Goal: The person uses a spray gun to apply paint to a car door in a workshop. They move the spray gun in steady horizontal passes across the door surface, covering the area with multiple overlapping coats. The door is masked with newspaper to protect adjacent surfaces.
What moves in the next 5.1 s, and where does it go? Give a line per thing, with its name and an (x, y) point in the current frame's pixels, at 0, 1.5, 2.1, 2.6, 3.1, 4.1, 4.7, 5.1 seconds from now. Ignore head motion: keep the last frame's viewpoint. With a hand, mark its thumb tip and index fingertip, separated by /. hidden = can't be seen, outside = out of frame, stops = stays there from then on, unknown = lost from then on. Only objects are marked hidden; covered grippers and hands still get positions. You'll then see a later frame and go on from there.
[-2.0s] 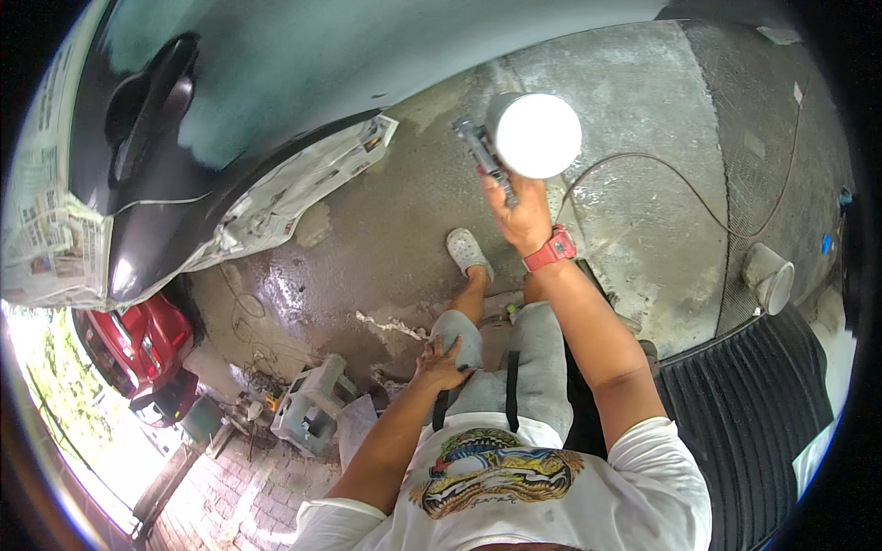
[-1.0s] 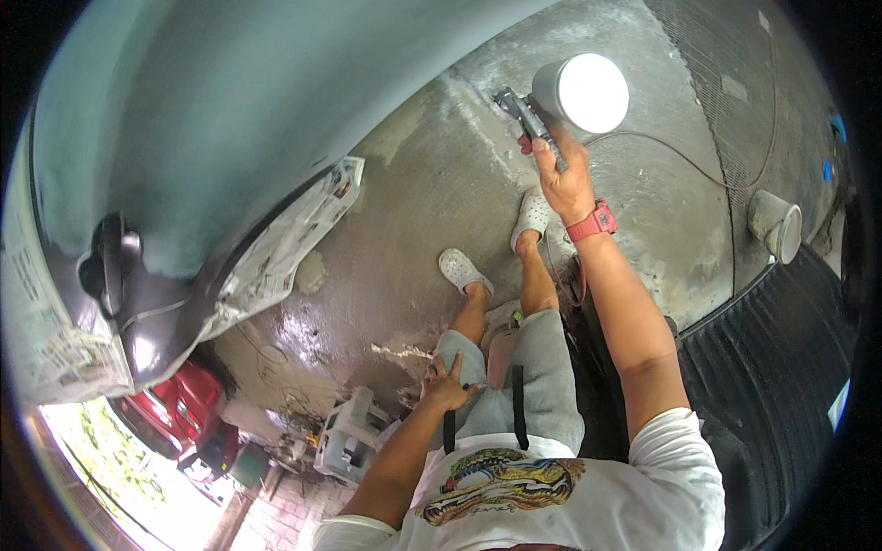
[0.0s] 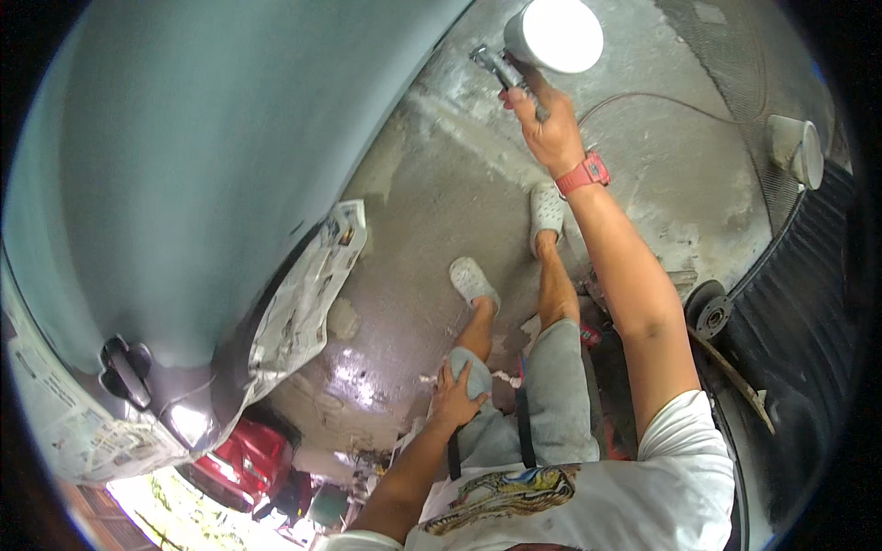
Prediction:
paint spray gun with white-lidded cup: (536, 52) (562, 17) (568, 30) (425, 192) (395, 194) (575, 5) (487, 88) (424, 149)
left hand: (489, 394)/(466, 358) (599, 340)/(591, 328) (602, 325)/(596, 314) (585, 332)/(584, 313) (573, 344)/(572, 327) (612, 313)/(604, 300) (604, 329)/(602, 308) (592, 336)/(594, 306)
right hand: (509, 88)/(512, 74) (550, 31)/(542, 26) (543, 50)/(542, 45) (435, 218)/(442, 202) (416, 214)/(416, 202) outside (484, 110)/(485, 106) (437, 174)/(441, 168)

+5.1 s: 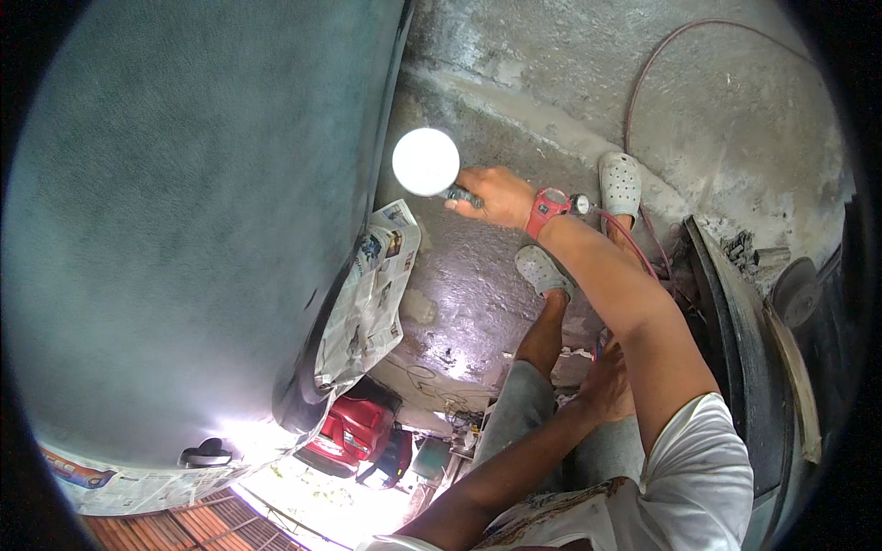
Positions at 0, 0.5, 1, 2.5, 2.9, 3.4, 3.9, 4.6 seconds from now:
paint spray gun with white-lidded cup: (430, 167) (510, 28) (464, 153) (461, 204) (415, 239) outside hidden hidden
left hand: (648, 393)/(659, 351) (650, 389)/(653, 353) (645, 387)/(649, 349) (647, 397)/(655, 358) (654, 386)/(655, 356) (680, 367)/(676, 336) (494, 403)/(484, 381) (460, 421)/(464, 412)
right hand: (451, 201)/(461, 182) (499, 54)/(506, 38) (465, 186)/(466, 170) (466, 234)/(461, 209) (435, 272)/(439, 246) (521, 48)/(529, 26) unknown

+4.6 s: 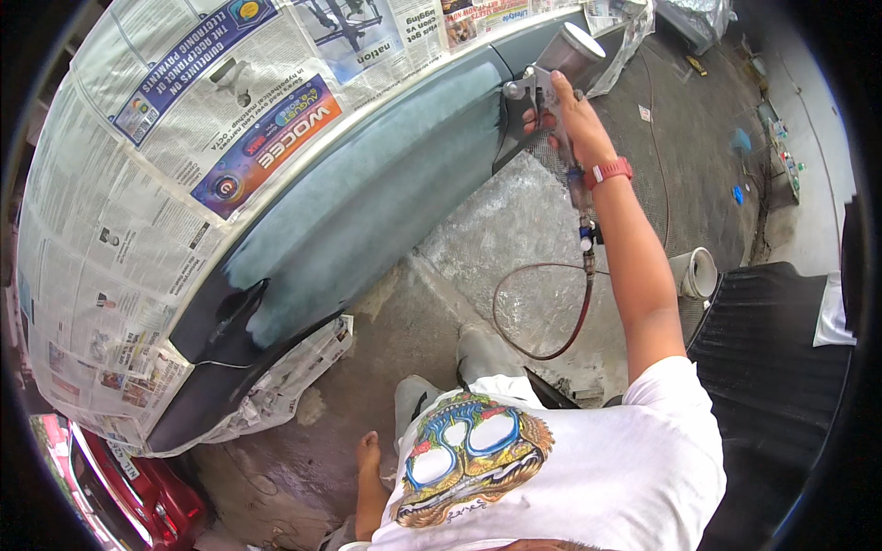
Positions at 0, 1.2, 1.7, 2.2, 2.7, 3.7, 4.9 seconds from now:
paint spray gun with white-lidded cup: (557, 80) (396, 141) (228, 256) (352, 135) (517, 51) (453, 95) (357, 193)
left hand: (376, 432)/(375, 433) (389, 436)/(389, 436) (384, 454)/(385, 454) (390, 443)/(392, 442) (394, 428)/(394, 427) (387, 434)/(389, 434) (380, 439)/(381, 439)
right hand: (555, 70)/(533, 92) (387, 142)/(389, 173) (215, 262)/(241, 279) (337, 132)/(349, 163) (500, 42)/(494, 71) (440, 97)/(435, 124) (348, 211)/(351, 228)

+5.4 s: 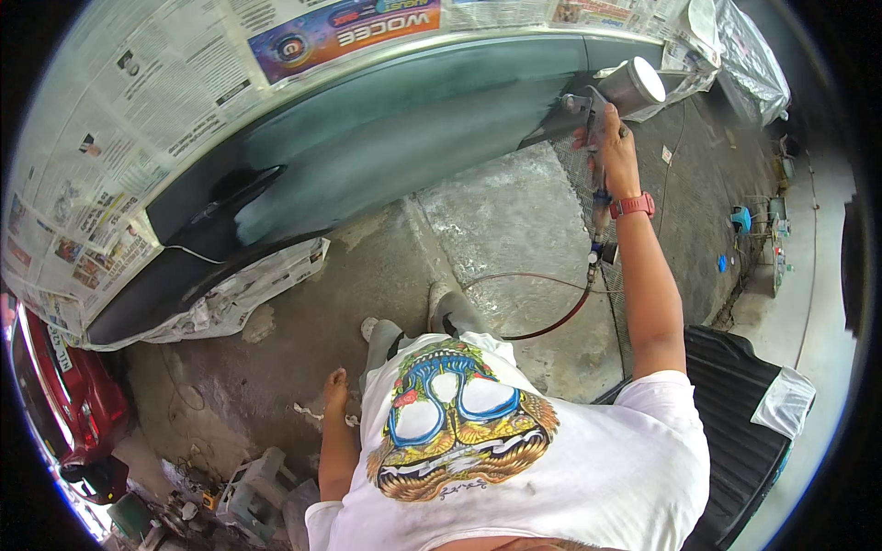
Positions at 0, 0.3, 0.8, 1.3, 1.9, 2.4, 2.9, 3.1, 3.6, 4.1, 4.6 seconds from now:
paint spray gun with white-lidded cup: (615, 102) (644, 102) (605, 119) (411, 168) (437, 171) (580, 144) (630, 121) (622, 120) (483, 166) (315, 214) (332, 202)
left hand: (342, 368)/(342, 368) (348, 373)/(347, 374) (344, 379)/(341, 378) (329, 379)/(329, 378) (319, 399)/(318, 400) (338, 383)/(334, 382) (351, 382)/(346, 380) (352, 385)/(346, 383) (342, 388)/(337, 386) (324, 401)/(322, 401) (324, 400)/(322, 400)
right hand: (607, 105)/(583, 118) (637, 100)/(615, 111) (592, 126)/(569, 135) (391, 205)/(385, 199) (416, 198)/(412, 197) (568, 152)/(550, 152) (617, 120)/(600, 128) (604, 122)/(588, 133) (468, 188)/(454, 188) (299, 252)/(307, 239) (319, 235)/(325, 235)

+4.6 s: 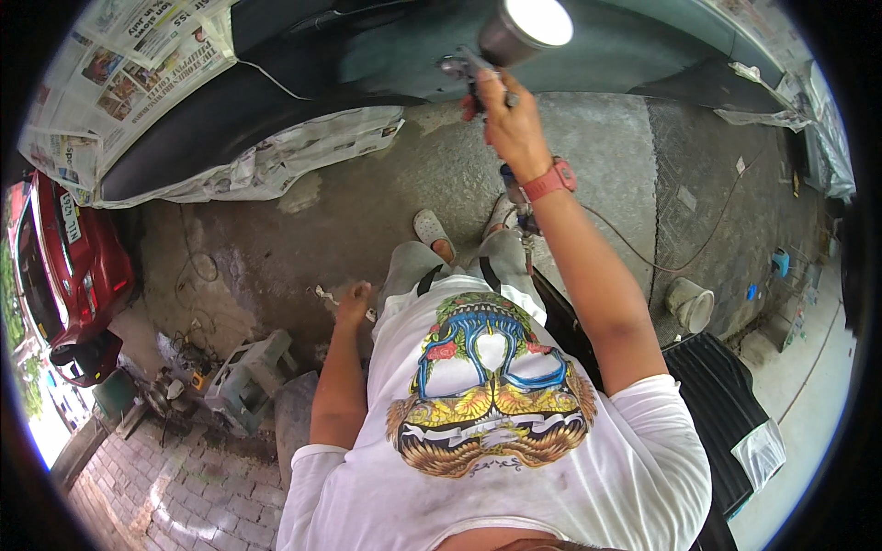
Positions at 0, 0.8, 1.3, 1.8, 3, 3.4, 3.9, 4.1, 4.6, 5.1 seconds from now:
paint spray gun with white-lidded cup: (504, 47) (728, 105) (747, 108) (679, 96) (485, 69) (635, 97) (711, 114) (726, 116) (728, 115) (623, 104)
left hand: (368, 285)/(364, 285) (418, 261)/(408, 258) (425, 268)/(414, 264) (413, 271)/(402, 266) (362, 285)/(358, 283) (371, 278)/(366, 275) (416, 266)/(406, 262) (433, 260)/(421, 256) (431, 277)/(420, 270) (397, 270)/(388, 266)
right hand: (482, 73)/(473, 81) (718, 109)/(699, 108) (733, 104)/(718, 106) (667, 101)/(649, 105) (458, 103)/(464, 100) (614, 106)/(601, 109) (699, 118)/(682, 117) (714, 116)/(698, 116) (714, 110)/(701, 115) (602, 117)/(592, 114)

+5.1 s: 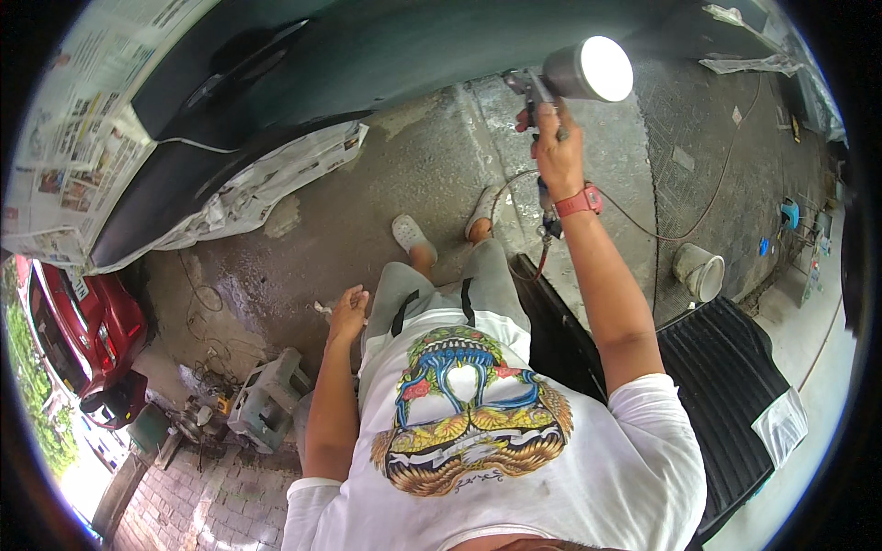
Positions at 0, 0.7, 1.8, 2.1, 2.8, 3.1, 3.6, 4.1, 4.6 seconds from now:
paint spray gun with white-lidded cup: (568, 80) (332, 124) (649, 83) (685, 79) (622, 87) (523, 105) (376, 144) (422, 114) (590, 94)
left hand: (366, 294)/(359, 288) (329, 317)/(324, 312) (380, 281)/(372, 275) (400, 278)/(391, 272) (387, 287)/(379, 280) (356, 297)/(349, 289) (325, 320)/(320, 315) (332, 311)/(326, 305) (371, 292)/(362, 285)
right hand: (540, 103)/(533, 99) (313, 177)/(328, 160) (631, 90)/(615, 92) (671, 81)/(653, 82) (603, 95)/(595, 94) (494, 127)/(497, 121) (358, 184)/(369, 169) (398, 153)/(409, 145) (567, 107)/(566, 101)

